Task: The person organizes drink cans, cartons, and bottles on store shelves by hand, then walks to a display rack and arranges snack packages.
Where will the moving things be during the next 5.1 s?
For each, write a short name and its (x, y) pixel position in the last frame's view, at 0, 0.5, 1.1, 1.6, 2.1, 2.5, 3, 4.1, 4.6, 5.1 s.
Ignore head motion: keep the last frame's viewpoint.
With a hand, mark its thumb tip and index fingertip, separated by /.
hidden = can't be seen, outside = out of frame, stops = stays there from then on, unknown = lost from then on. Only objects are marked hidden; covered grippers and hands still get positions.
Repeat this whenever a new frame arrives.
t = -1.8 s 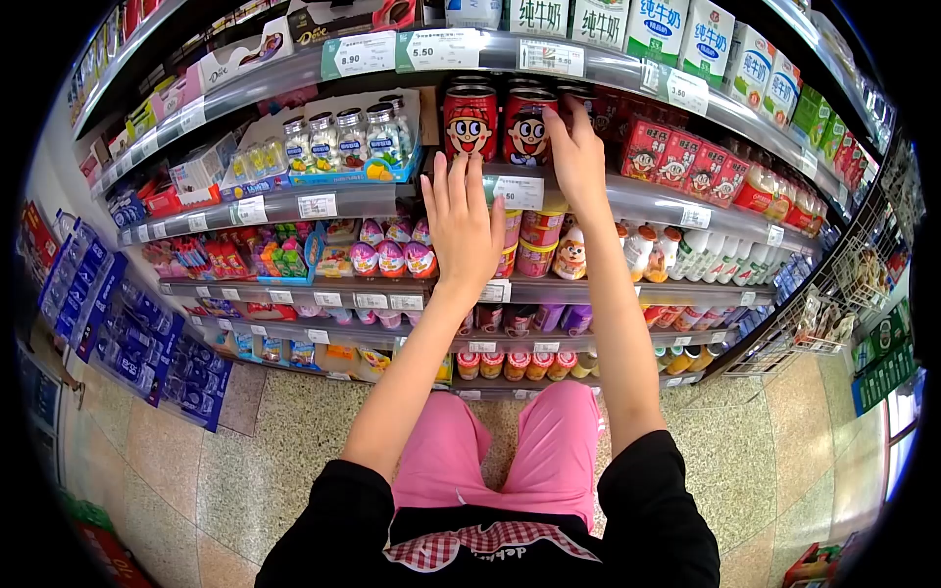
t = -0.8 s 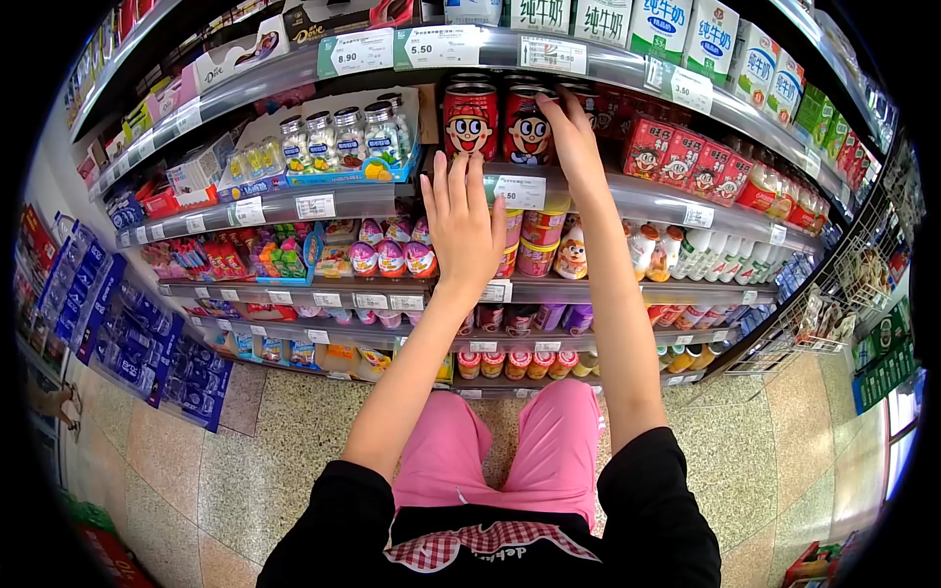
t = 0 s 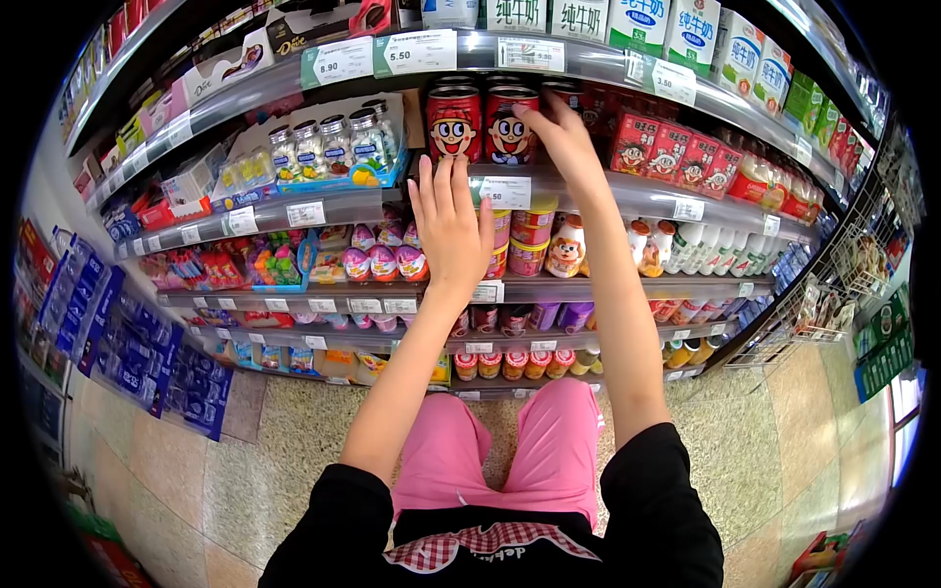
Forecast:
red cartoon milk can: (563, 101) (563, 116) (570, 119) (593, 173) (524, 214) (519, 246) (519, 247) stops
left hand: (486, 199)/(462, 160) (486, 199)/(462, 158) (486, 200)/(462, 159) (539, 228)/(512, 158) (555, 245)/(496, 197) (545, 270)/(486, 227) (539, 274)/(484, 229) stops
right hand: (519, 109)/(532, 93) (546, 122)/(587, 91) (549, 130)/(594, 105) (560, 196)/(627, 141) (575, 195)/(585, 144) (548, 117)/(565, 76) (547, 102)/(568, 77) (541, 115)/(581, 84) (539, 118)/(585, 87) (537, 121)/(580, 82)

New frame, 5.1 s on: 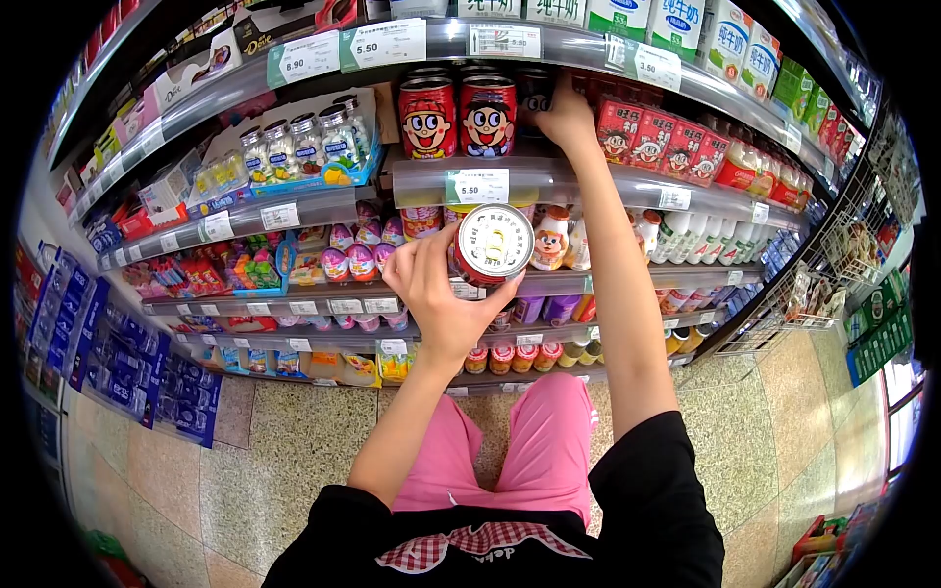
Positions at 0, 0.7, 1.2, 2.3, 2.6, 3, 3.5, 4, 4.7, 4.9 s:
red cartoon milk can: (491, 247) (519, 221) (580, 135) (547, 118) stops
left hand: (516, 273)/(457, 229) (551, 252)/(484, 208) (536, 225)/(482, 156) (501, 237)/(471, 165) (503, 237)/(475, 167) (614, 239)/(595, 163) (644, 179)/(601, 117) (639, 181)/(603, 122) (676, 270)/(688, 258) (670, 293)/(677, 285)
right hand: (515, 111)/(559, 70) (510, 259)/(575, 193) (543, 156)/(600, 125) (522, 128)/(578, 105) (533, 129)/(583, 102) (715, 195)/(734, 176) (708, 174)/(723, 156) (693, 177)/(711, 151) (699, 290)/(689, 295) (673, 314)/(665, 319)

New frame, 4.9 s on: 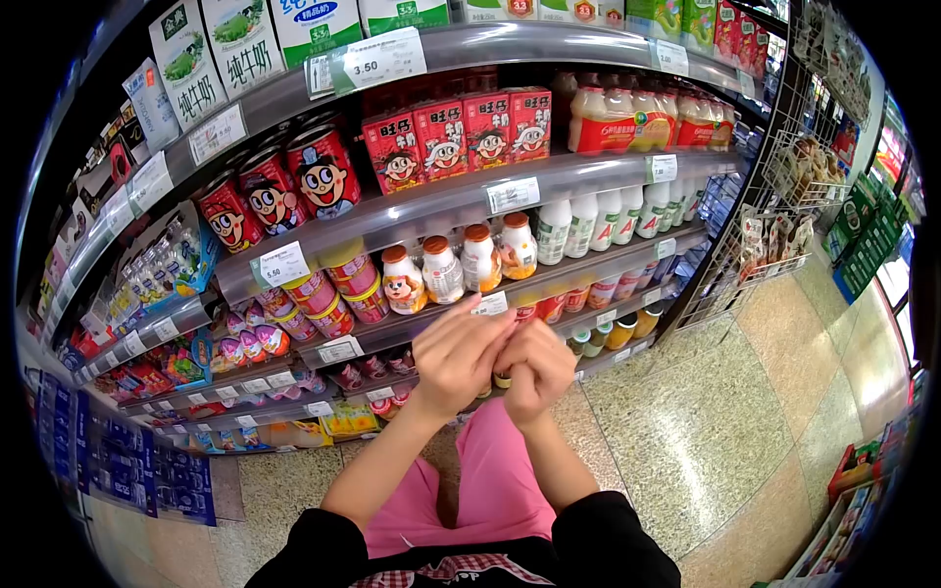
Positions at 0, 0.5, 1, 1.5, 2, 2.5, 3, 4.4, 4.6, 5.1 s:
red milk carton four-pack: (459, 138) (462, 135) (466, 133) (464, 154) (420, 297) (385, 350) (348, 385) (357, 382) (362, 372) (363, 371)
red milk carton four-pack: hidden hidden hidden (427, 111) (427, 111) (427, 111) (430, 110) (428, 109) (432, 119) (450, 154)
left hand: (508, 324)/(509, 314) (440, 154)/(410, 107) (445, 135)/(421, 99) (428, 179)/(420, 135) (390, 325)/(373, 272) (354, 373)/(341, 325) (310, 407)/(303, 367) (320, 402)/(308, 364) (330, 393)/(315, 355) (337, 391)/(319, 353)
right hand: (515, 350)/(504, 360) (533, 119)/(550, 88) (539, 109)/(552, 83) (558, 167)/(586, 123) (534, 341)/(530, 252) (443, 92)/(464, 57) (478, 25)/(504, 16) (521, 56)/(521, 56) (540, 86)/(544, 73) (539, 160)/(561, 117)

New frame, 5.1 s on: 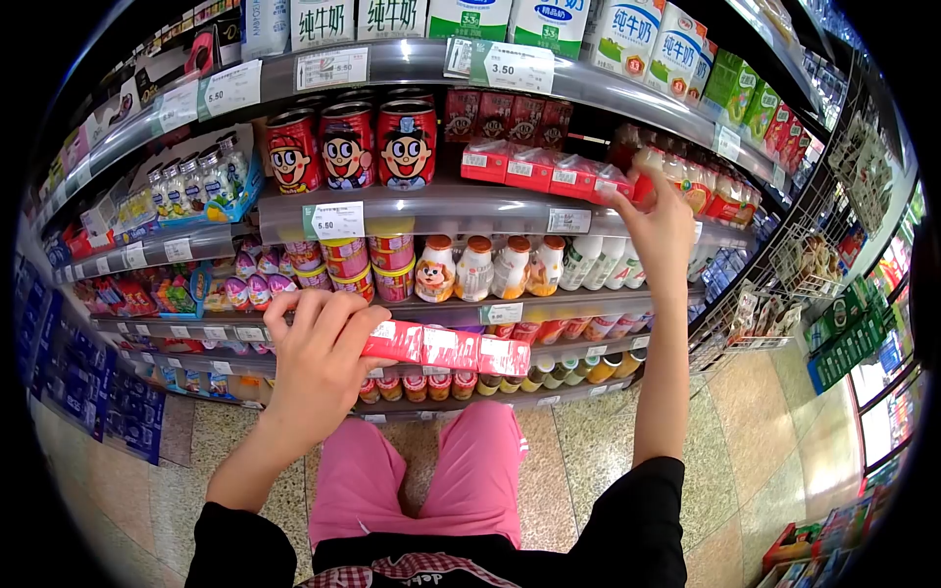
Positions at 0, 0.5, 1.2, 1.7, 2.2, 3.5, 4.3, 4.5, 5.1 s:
red milk carton four-pack: (419, 344) (421, 349) (436, 337) (451, 331) (536, 229) (542, 153) stops
red milk carton four-pack: (550, 172) (533, 165) (531, 148) (521, 144) (539, 148) hidden hidden hidden hidden
left hand: (380, 358)/(380, 316) (371, 361)/(381, 322) (397, 356)/(394, 310) (414, 347)/(411, 303) (504, 239)/(486, 196) (526, 151)/(458, 97) (478, 98)/(473, 106) (470, 81)/(486, 90) (478, 73)/(490, 83)
right hand: (605, 198)/(630, 168) (579, 191)/(581, 159) (568, 138)/(571, 114) (549, 144)/(556, 110) (617, 255)/(638, 197) (592, 159)/(601, 149) (623, 120)/(604, 116) (610, 114)/(597, 110) (603, 112)/(585, 108)

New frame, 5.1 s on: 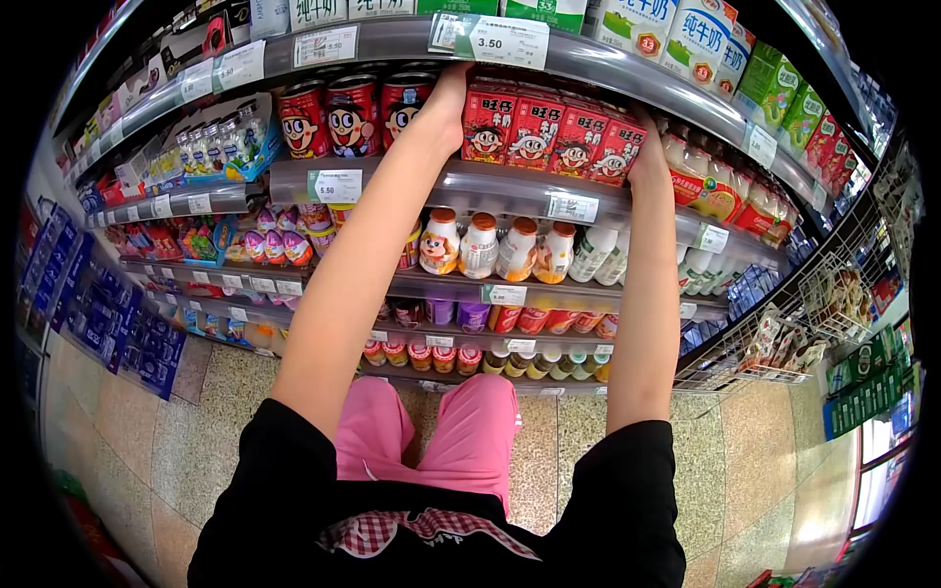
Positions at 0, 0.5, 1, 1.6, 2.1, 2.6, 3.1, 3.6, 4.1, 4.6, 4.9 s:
left hand: (484, 48)/(502, 59) (466, 52)/(487, 66) (470, 45)/(493, 63) (484, 63)/(487, 76) (490, 77)/(494, 85) (518, 145)/(465, 96) (551, 180)/(546, 104) (544, 208)/(557, 136) (536, 302)/(562, 250) (471, 259)/(459, 184) (467, 258)/(456, 182)
right hand: (631, 99)/(613, 94) (632, 98)/(616, 94) (641, 98)/(625, 91) (650, 100)/(634, 93) (639, 111)/(624, 101) (638, 129)/(640, 126) (571, 159)/(600, 121) (622, 198)/(659, 168) (610, 293)/(649, 263) (566, 477)/(602, 465) (533, 482)/(577, 466)

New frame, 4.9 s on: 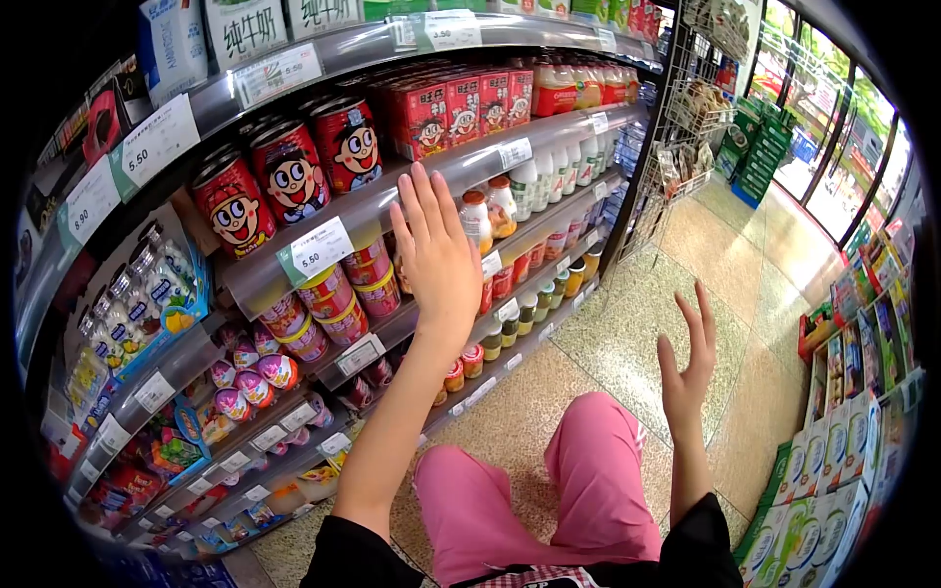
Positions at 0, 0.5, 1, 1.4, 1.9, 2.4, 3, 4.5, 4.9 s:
yogurt bottle pack with red wrap: (568, 87) (568, 87) (569, 88) (562, 92) (565, 90) (576, 87) (671, 133) (688, 185) (666, 161)
yogurt bottle pack with red wrap: hidden hidden hidden hidden hidden (588, 60) (588, 60) (573, 85) (568, 83)
left hand: (470, 240)/(435, 176) (574, 165)/(568, 112) (572, 108)/(555, 69) (565, 101)/(532, 77) (564, 74)/(526, 73) (583, 102)/(573, 75) (674, 135)/(687, 115) (553, 88)/(521, 79) (544, 87)/(516, 72)
right hand: (662, 337)/(678, 296) (636, 167)/(644, 134) (611, 117)/(615, 95) (605, 110)/(613, 85) (614, 101)/(619, 75) (604, 99)/(601, 68) (688, 141)/(687, 116) (711, 190)/(716, 177) (690, 173)/(694, 151)

